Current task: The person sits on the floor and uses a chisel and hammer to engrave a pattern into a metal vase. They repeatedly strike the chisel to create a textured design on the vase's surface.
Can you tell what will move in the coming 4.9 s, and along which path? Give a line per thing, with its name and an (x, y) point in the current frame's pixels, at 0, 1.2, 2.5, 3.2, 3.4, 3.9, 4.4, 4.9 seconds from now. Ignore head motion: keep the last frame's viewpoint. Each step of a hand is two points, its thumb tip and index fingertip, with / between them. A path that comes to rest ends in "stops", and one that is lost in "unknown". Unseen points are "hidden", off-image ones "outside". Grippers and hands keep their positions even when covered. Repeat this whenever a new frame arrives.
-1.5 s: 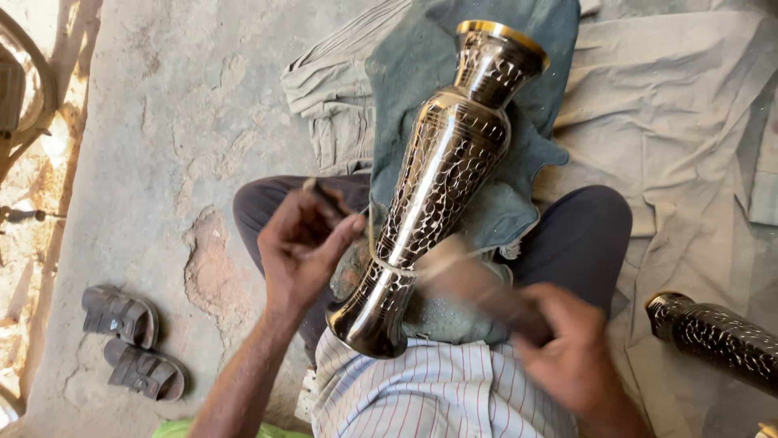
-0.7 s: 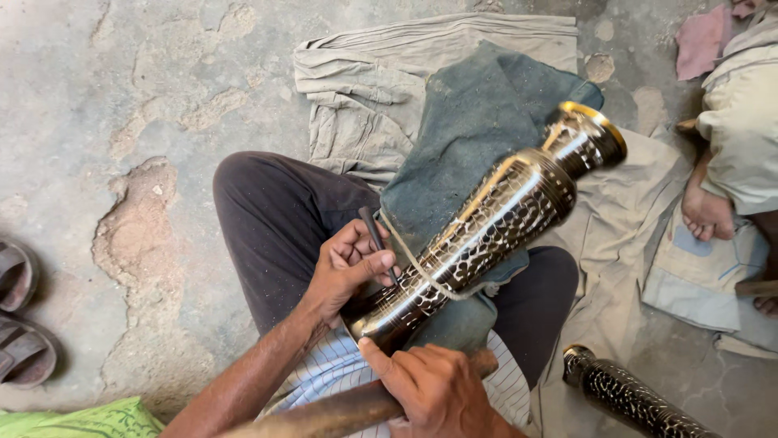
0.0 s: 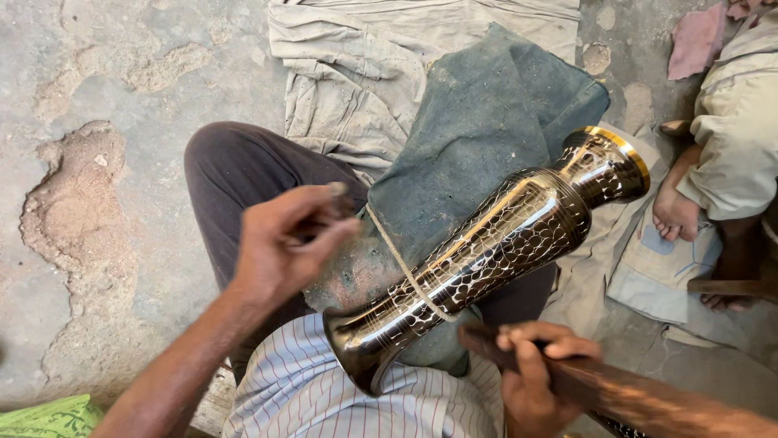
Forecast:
small metal chisel: (342, 204) (542, 255) (543, 262) (546, 259) (540, 259) (494, 229) (455, 264) (444, 257)
wooden mallet stick: (614, 392) (689, 388) (689, 374) (693, 377) (670, 291) (650, 383) (570, 304) (560, 311)
left hand: (354, 226)/(351, 197) (521, 279)/(565, 240) (515, 282)/(555, 248) (521, 279)/(562, 245) (516, 277)/(558, 243) (512, 275)/(514, 213) (464, 281)/(455, 240) (455, 271)/(449, 236)
right hand: (518, 344)/(549, 342) (637, 365)/(682, 341) (653, 352)/(682, 324) (659, 348)/(686, 337) (661, 348)/(686, 332) (585, 374)/(625, 347) (423, 356)/(461, 322) (425, 348)/(460, 329)

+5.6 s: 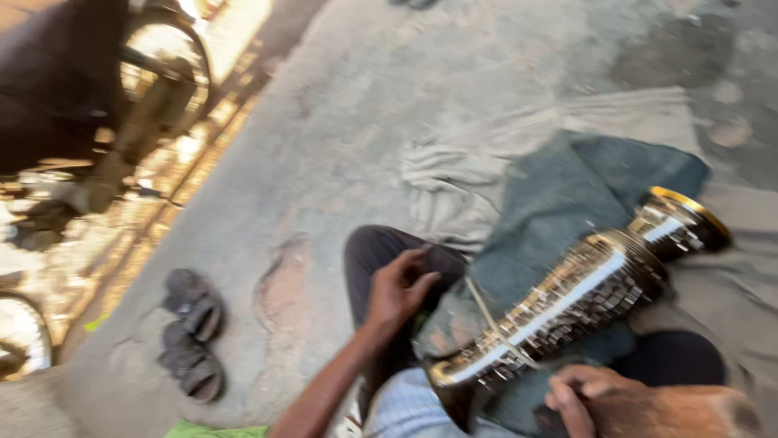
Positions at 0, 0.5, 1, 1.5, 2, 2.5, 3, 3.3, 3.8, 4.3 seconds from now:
small metal chisel: (428, 263) (537, 290) (623, 309) (635, 321) (632, 325) (631, 325) (643, 324) (646, 327) (643, 325) (642, 319)
wooden mallet stick: (650, 411) outside outside outside outside outside outside outside outside outside
left hand: (436, 272)/(429, 253) (544, 326)/(547, 288) (605, 337)/(630, 298) (613, 342)/(649, 305) (614, 344)/(651, 309) (614, 341)/(640, 310) (618, 343)/(663, 306) (616, 345)/(658, 313) (623, 346)/(659, 310) (618, 344)/(654, 305)
right hand: (565, 391)/(581, 382) (595, 421)/(627, 415) outside outside outside outside outside outside outside outside

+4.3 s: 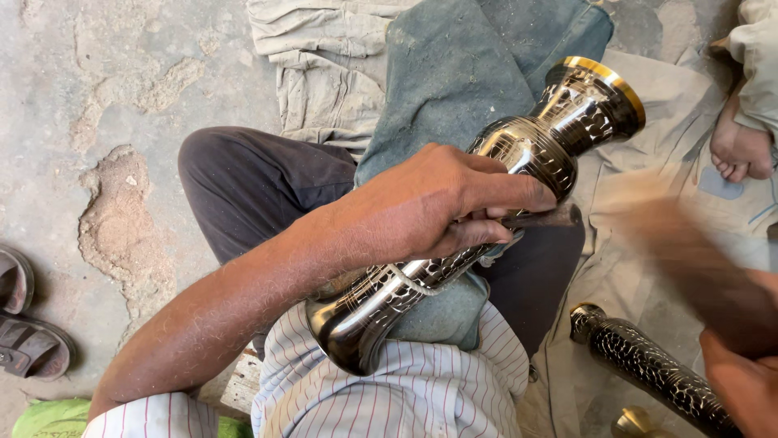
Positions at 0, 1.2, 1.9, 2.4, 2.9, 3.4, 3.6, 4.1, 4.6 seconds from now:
small metal chisel: (540, 218) (545, 223) (543, 224) (545, 224) (545, 222) (559, 220) (546, 224) (535, 223) (531, 227)
wooden mallet stick: (695, 268) (734, 255) (705, 258) (753, 312) (683, 263) (721, 283) (631, 387) (680, 276) (658, 283)
right hand: (700, 318)/(715, 310) (666, 294)/(681, 271) (693, 319)/(702, 313) (701, 316)/(702, 309) (694, 317)/(708, 311) (633, 322)/(662, 306) (510, 321)/(568, 305) (595, 318)/(607, 321) (599, 320)/(620, 325)

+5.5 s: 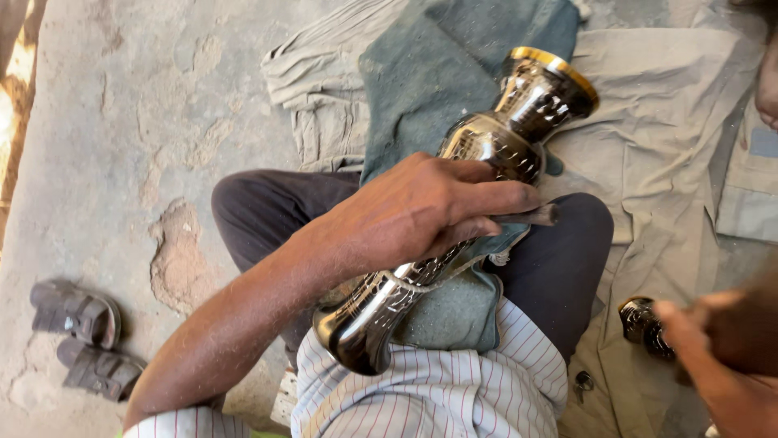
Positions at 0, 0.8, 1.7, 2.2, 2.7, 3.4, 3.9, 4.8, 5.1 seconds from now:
small metal chisel: (525, 217) (526, 212) (539, 213) (368, 258) (357, 250) (457, 191) (532, 202) (520, 212) (524, 206)
wooden mallet stick: (748, 322) (678, 253) (773, 315) (564, 241) (563, 232) (676, 257) (768, 337) (652, 257) (739, 198)
left hand: (502, 235)/(533, 197) (507, 233)/(545, 192) (503, 231)/(554, 193) (397, 287)/(390, 252) (373, 265)/(363, 244) (479, 220)/(481, 176) (509, 233)/(541, 187) (501, 227)/(526, 188) (497, 229)/(523, 186)
right hand: (659, 319)/(684, 325) (681, 319)/(709, 328) (723, 322)/(714, 343) (535, 290)/(554, 270) (523, 265)/(542, 221) (531, 307)/(552, 280) (671, 329)/(716, 300) (668, 315)/(698, 291) (651, 293)/(680, 280)

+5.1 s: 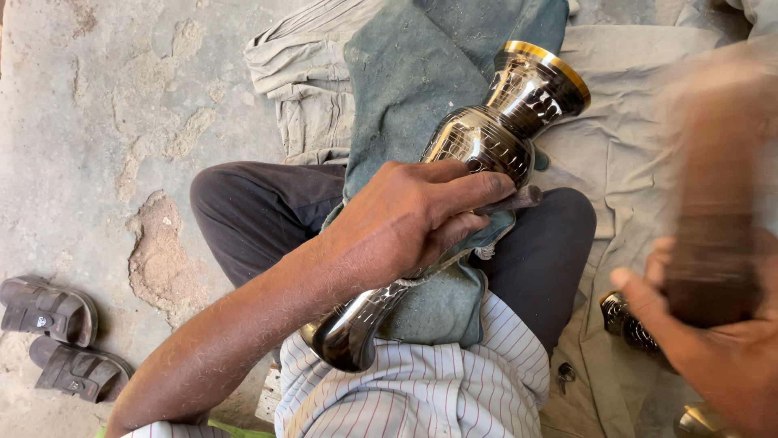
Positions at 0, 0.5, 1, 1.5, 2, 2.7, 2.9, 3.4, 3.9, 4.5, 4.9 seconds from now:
small metal chisel: (511, 201) (512, 202) (512, 206) (511, 209) (513, 213) (514, 220) (524, 223) stops
wooden mallet stick: (717, 195) (740, 217) (716, 231) (691, 262) (684, 269) (658, 283) (679, 287) (696, 276) (676, 286) (709, 374) (747, 363)
left hand: (483, 224)/(510, 181) (490, 224)/(511, 184) (487, 227)/(510, 187) (491, 230)/(518, 189) (495, 232)/(519, 196) (498, 237)/(537, 199) (493, 243)/(540, 203) (495, 237)/(541, 199) (494, 241)/(546, 203) (499, 244)/(550, 199) (497, 241)/(541, 199)
right hand: (632, 287)/(660, 274) (645, 289)/(666, 279) (648, 309)/(674, 297) (669, 320)/(695, 320) (646, 323)/(673, 300) (654, 335)/(687, 334) (653, 340)/(684, 330) (631, 332)/(661, 307) (635, 332)/(658, 318) (650, 339)/(678, 329) (647, 339)/(682, 323)

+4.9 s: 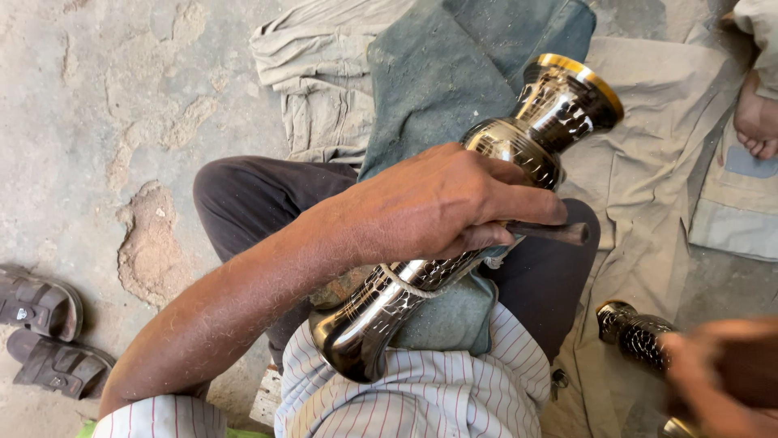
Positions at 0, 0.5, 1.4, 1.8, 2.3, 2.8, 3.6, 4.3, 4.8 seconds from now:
small metal chisel: (547, 231) (541, 204) (536, 214) (539, 223) (543, 228) (547, 230) (554, 232) (551, 231) (536, 211)
wooden mallet stick: (742, 377) (724, 367) (704, 248) (686, 249) (615, 250) (658, 229) (623, 243) (704, 232) (705, 316)
left hand: (517, 253)/(566, 214) (521, 235)/(555, 190) (506, 235)/(533, 193) (505, 239)/(537, 205) (514, 241)/(547, 209) (519, 242)/(554, 213) (521, 244)/(552, 216) (518, 244)/(547, 216) (524, 239)/(551, 189)
right hand: (644, 350)/(679, 336) (661, 349)/(689, 322) (622, 334)/(670, 295) (617, 323)/(645, 307) (608, 316)/(645, 286) (599, 303)/(630, 285) (612, 321)/(643, 291) (612, 320)/(651, 292) (612, 327)/(647, 310)

